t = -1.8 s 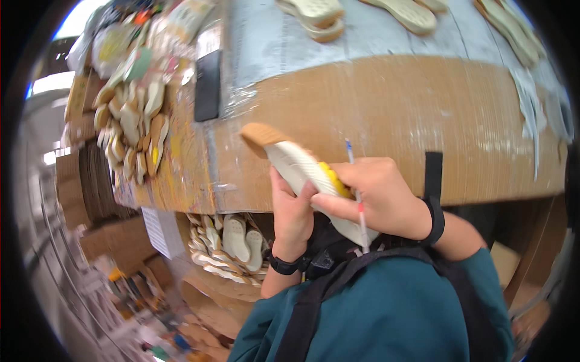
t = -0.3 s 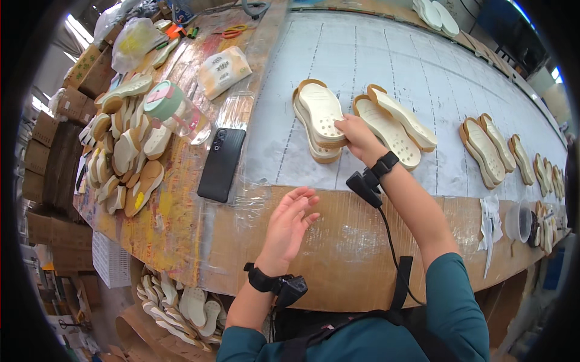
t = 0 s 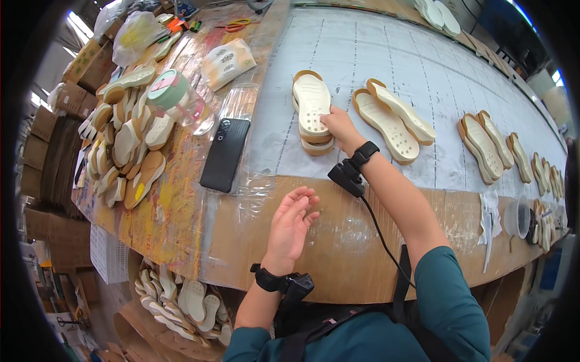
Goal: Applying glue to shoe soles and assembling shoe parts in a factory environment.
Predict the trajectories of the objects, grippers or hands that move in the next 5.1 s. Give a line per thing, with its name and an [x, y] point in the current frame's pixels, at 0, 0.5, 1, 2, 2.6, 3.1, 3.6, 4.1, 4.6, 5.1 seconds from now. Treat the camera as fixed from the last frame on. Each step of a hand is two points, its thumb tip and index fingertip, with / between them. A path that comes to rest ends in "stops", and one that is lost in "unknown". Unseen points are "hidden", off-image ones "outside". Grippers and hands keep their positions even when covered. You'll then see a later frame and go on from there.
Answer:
pair of white and tan soles: [313, 110] [325, 182] [375, 225] [379, 274] [360, 257] [346, 248] [349, 245] [352, 255] [361, 308] [361, 308]
pair of white and tan soles: [392, 119] [392, 119] [392, 119] [392, 119] [392, 119] [392, 119] [353, 115] [337, 118] [365, 214] [357, 223]
thin pen with blue tip: hidden hidden hidden [409, 282] [409, 296] hidden hidden hidden hidden hidden
left hand: [301, 199]/[303, 189] [310, 214]/[303, 181] [349, 259]/[338, 211] [306, 240]/[331, 212] [331, 257]/[345, 233] [347, 267]/[335, 235] [344, 281]/[318, 243] [343, 290]/[327, 251] [377, 286]/[355, 214] [338, 246]/[355, 212]
right hand: [319, 117]/[317, 110] [358, 183]/[336, 165] [387, 224]/[365, 195] [365, 305]/[409, 240] [383, 309]/[397, 269] [412, 211]/[401, 183] [385, 130]/[388, 116] [355, 135]/[354, 131] [409, 249]/[384, 235] [407, 253]/[381, 237]

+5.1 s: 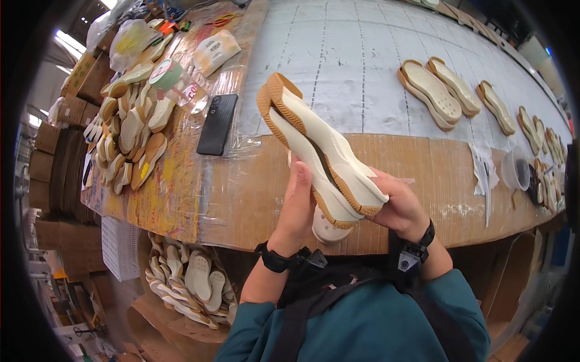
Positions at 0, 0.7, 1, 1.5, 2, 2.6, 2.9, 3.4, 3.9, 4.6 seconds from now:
pair of white and tan soles: [319, 154] [327, 165] [324, 171] [317, 175] [328, 180] [373, 221] stops
pair of white and tan soles: [429, 93] [429, 93] [429, 93] [429, 93] [409, 92] [389, 97] [361, 128] [354, 131] [353, 152] [351, 174]
thin pen with blue tip: hidden [391, 198] [394, 213] [400, 212] hidden hidden hidden [429, 193] [420, 188] [440, 229]
left hand: [295, 164]/[317, 145] [276, 165]/[301, 143] [281, 171]/[312, 141] [293, 165]/[312, 156] [318, 200]/[305, 170] [338, 197]/[312, 143] [379, 185]/[317, 115] [336, 172]/[319, 118] [302, 151]/[317, 129] [292, 167]/[330, 122]
right hand: [367, 174]/[344, 166] [344, 228]/[391, 142] [361, 222]/[382, 163] [377, 220]/[382, 172] [428, 106]/[436, 103] [427, 136]/[410, 117] [417, 172]/[391, 144] [407, 201]/[411, 136] [363, 222]/[413, 127] [397, 237]/[419, 183]

